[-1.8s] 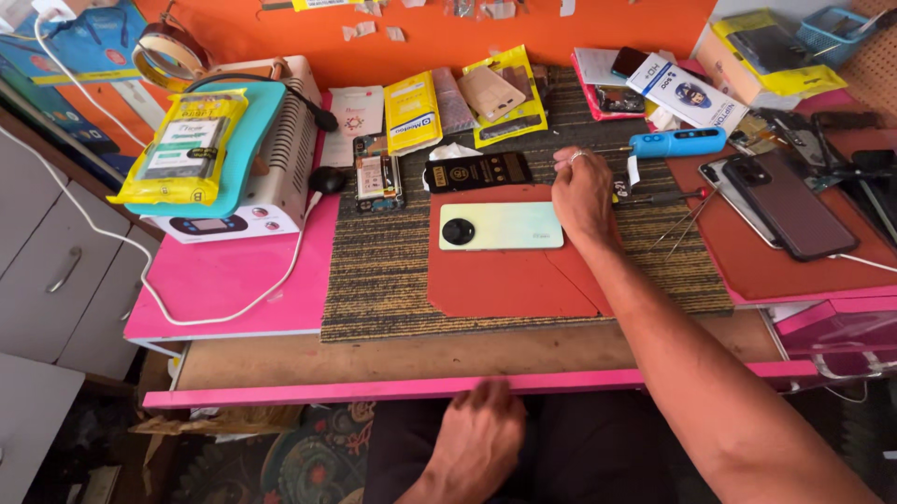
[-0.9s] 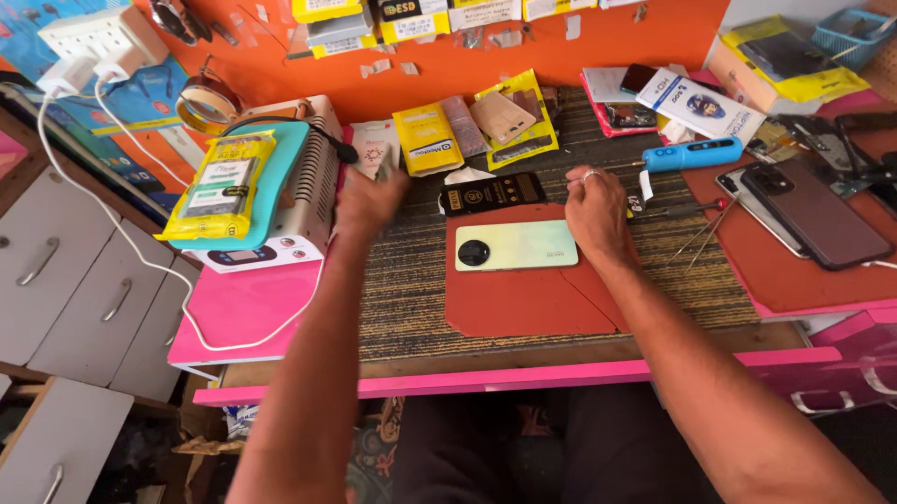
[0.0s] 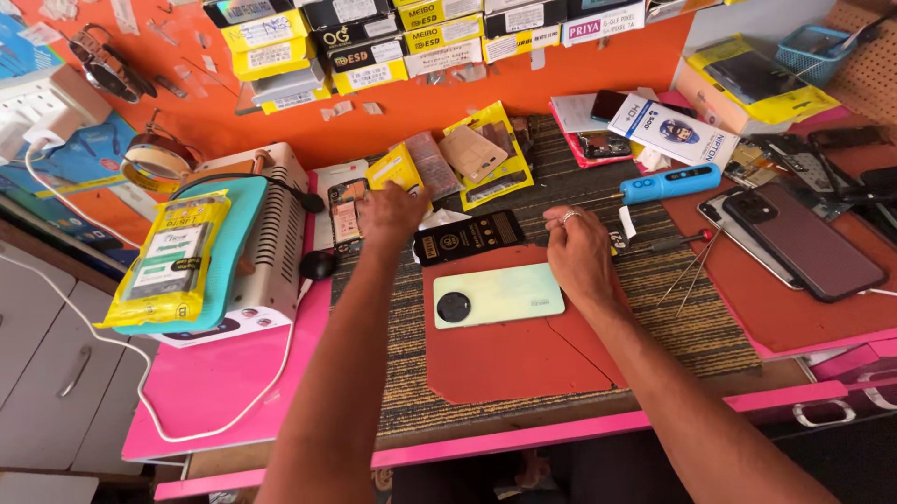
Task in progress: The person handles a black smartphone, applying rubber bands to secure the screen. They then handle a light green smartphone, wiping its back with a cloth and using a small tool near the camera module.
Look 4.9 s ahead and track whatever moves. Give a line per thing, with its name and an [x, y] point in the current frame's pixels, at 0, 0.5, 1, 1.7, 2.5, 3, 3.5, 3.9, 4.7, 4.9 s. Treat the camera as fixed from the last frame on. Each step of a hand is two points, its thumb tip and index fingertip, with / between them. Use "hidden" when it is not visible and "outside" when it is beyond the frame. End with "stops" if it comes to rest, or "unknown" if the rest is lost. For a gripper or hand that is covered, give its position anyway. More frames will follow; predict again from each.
yellow packet with white label: [397, 171] [381, 134] [363, 147] [418, 147] [416, 162] stops
yellow pouch with rose-gold phone back: [484, 155] [484, 155] [484, 155] [484, 155] [480, 86] [513, 148] stops
black screen protector pack: [468, 237] [468, 237] [468, 237] [468, 237] [468, 237] [485, 237] [461, 207] [393, 180] hidden hidden
white cloth: [442, 218] [442, 218] [442, 218] [442, 218] [442, 218] [415, 229] [386, 241] [362, 250] [385, 256] [391, 257]
left hand: [425, 196]/[388, 195] [382, 155]/[370, 149] [378, 164]/[350, 153] [433, 187]/[428, 171] [461, 123]/[459, 106] [503, 225]/[493, 183] [458, 208]/[455, 181] [387, 172]/[365, 173] [131, 241]/[122, 252] [380, 220]/[363, 220]

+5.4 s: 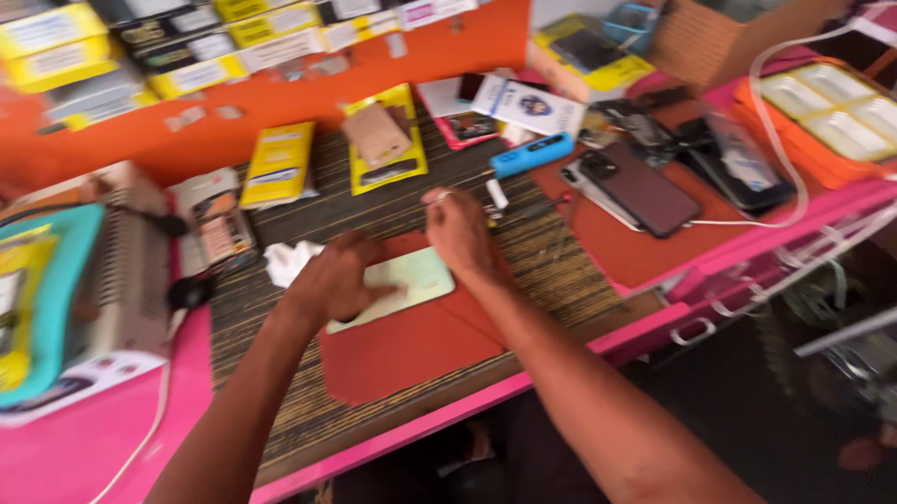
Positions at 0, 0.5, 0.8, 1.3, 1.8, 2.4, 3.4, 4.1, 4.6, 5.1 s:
white cloth: [292, 262] [292, 262] [313, 250] [311, 249] [305, 251] [314, 253] [312, 260] hidden hidden hidden
light green smartphone: [392, 288] [399, 318] stops
white and blue screen protector box: [528, 106] [528, 106] [528, 106] [528, 106] [517, 103] [374, 212] hidden hidden hidden hidden
left hand: [391, 285]/[378, 254] [413, 324]/[394, 283] [346, 247]/[341, 258] [342, 249]/[336, 265] [345, 247]/[336, 263] [343, 254]/[298, 211] [301, 280]/[290, 248] [341, 242]/[338, 236] unknown
right hand: [436, 204]/[432, 201] [433, 205]/[427, 200] [432, 204]/[428, 196] [438, 183]/[431, 167] [543, 134]/[554, 79] [413, 197]/[391, 171] [514, 158]/[512, 148] [722, 25]/[714, 14] [704, 66]/[701, 71] [733, 64]/[733, 65]

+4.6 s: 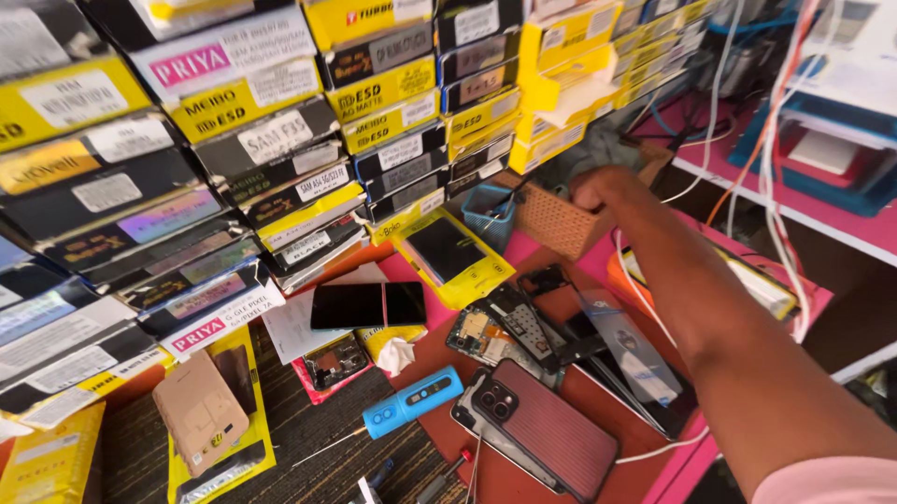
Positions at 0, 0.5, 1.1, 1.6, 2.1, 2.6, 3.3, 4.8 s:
white cloth: hidden hidden [203, 496] [459, 401] outside stops
right hand: [597, 207]/[595, 210] [624, 207]/[624, 206] [531, 298]/[532, 292] [393, 403]/[397, 389] [355, 456]/[365, 435] outside outside [450, 479]/[458, 500]

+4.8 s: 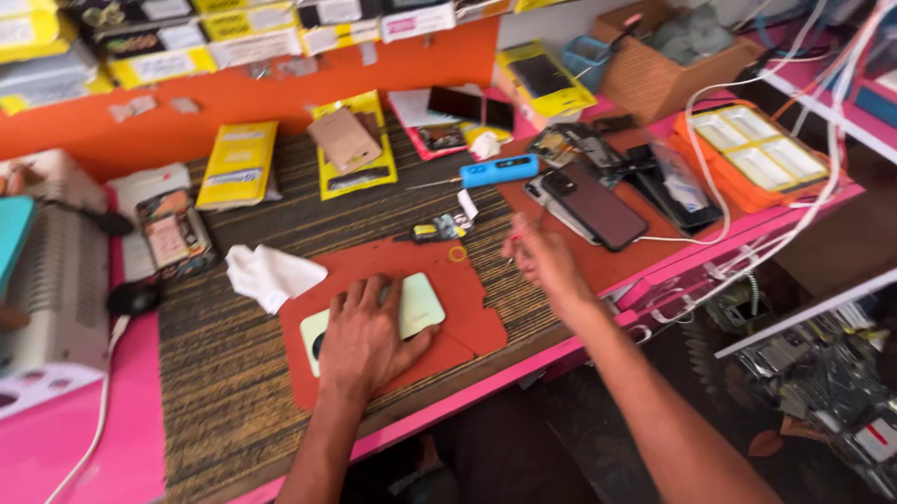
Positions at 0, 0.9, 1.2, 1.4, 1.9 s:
clear plastic film: [678, 176] [678, 176] [678, 176] [665, 173] [561, 197]
right hand: [516, 225]/[515, 252] [540, 226]/[551, 243] [574, 229]/[570, 208] [631, 207]/[636, 200] [576, 213]/[577, 195]

